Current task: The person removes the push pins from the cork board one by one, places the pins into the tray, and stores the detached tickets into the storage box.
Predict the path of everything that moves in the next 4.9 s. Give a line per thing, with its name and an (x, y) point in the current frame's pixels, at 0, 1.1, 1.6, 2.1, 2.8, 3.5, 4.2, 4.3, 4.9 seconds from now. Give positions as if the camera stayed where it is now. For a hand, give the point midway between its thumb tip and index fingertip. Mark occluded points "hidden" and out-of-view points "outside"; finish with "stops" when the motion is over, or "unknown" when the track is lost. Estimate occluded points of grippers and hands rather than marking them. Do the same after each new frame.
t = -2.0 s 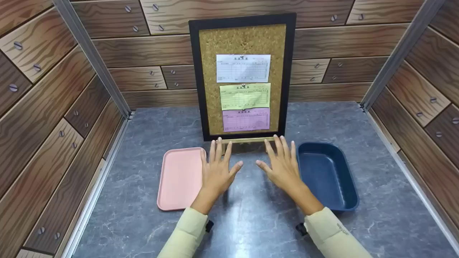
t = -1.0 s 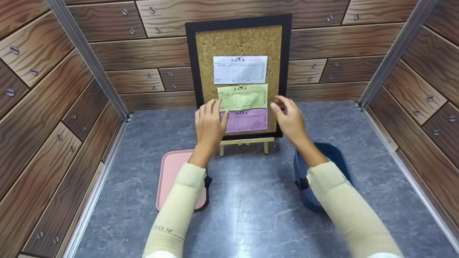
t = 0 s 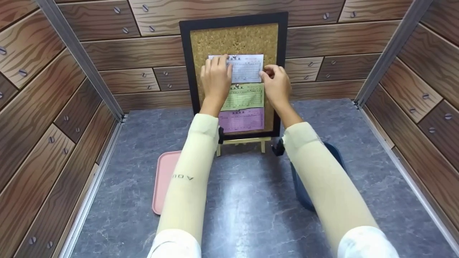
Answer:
white paper ticket: (237, 69) (237, 69) (239, 69) (239, 69) (240, 69) (277, 79) (316, 124) (320, 132) (327, 162)
left hand: (236, 66) (240, 63) (243, 62) (242, 63) (242, 72) (213, 110) (193, 148) (190, 153) (187, 172)
right hand: (269, 75) (264, 74) (264, 75) (265, 74) (267, 74) (307, 88) (342, 137) (345, 144) (347, 170)

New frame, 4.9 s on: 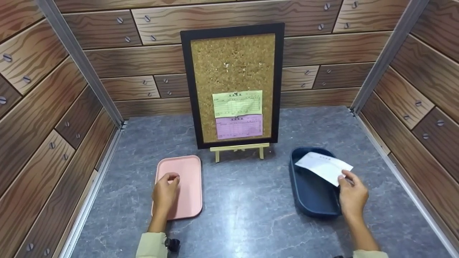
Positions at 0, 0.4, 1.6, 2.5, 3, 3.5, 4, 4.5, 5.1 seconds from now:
white paper ticket: (324, 168) (320, 176) (308, 183) stops
left hand: (186, 178) (189, 183) (208, 148) (228, 122) (235, 110) (240, 101) (243, 98) stops
right hand: (344, 175) (338, 181) (313, 152) (289, 126) (277, 114) (270, 106) (265, 103) stops

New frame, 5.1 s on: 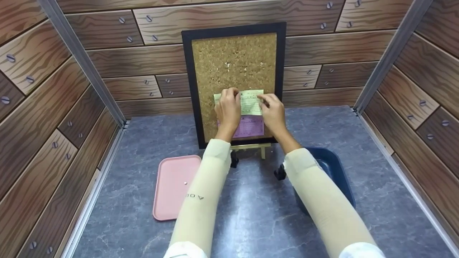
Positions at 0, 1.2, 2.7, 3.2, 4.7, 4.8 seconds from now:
green paper ticket: (242, 102) (245, 104) (322, 157) (326, 172) (315, 190) (315, 190)
left hand: (245, 98) (235, 109) (191, 173) (190, 181) (217, 145) (219, 143)
right hand: (264, 104) (271, 105) (347, 168) (346, 180) (311, 150) (307, 147)

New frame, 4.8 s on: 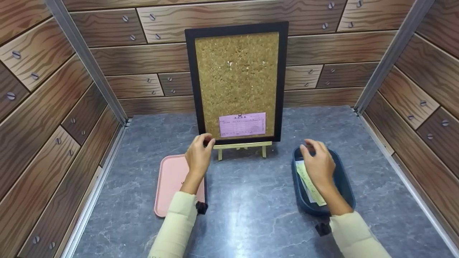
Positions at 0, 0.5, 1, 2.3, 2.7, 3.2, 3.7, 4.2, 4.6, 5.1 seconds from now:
purple paper ticket: (242, 125) (242, 125) (242, 125) (245, 126) (245, 126) (245, 126) (245, 126) (252, 127) (261, 127) (278, 127)
left hand: (220, 141) (231, 131) (239, 123) (247, 120) (247, 119) (248, 120) (247, 122) (236, 124) (226, 129) (213, 137)
right hand: (308, 146) (291, 135) (278, 127) (267, 126) (266, 128) (266, 127) (269, 126) (276, 127) (287, 128) (304, 131)

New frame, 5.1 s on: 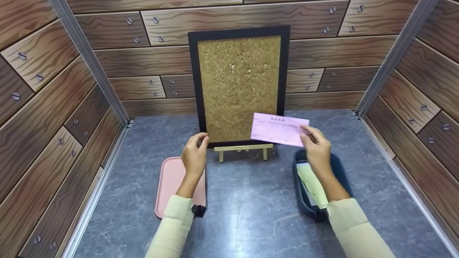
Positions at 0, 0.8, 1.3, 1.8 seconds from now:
purple paper ticket: (280, 130) (307, 144) (319, 158) (330, 169)
left hand: (215, 139) (197, 154) (192, 172) (190, 179)
right hand: (305, 134) (333, 150) (344, 166) (353, 177)

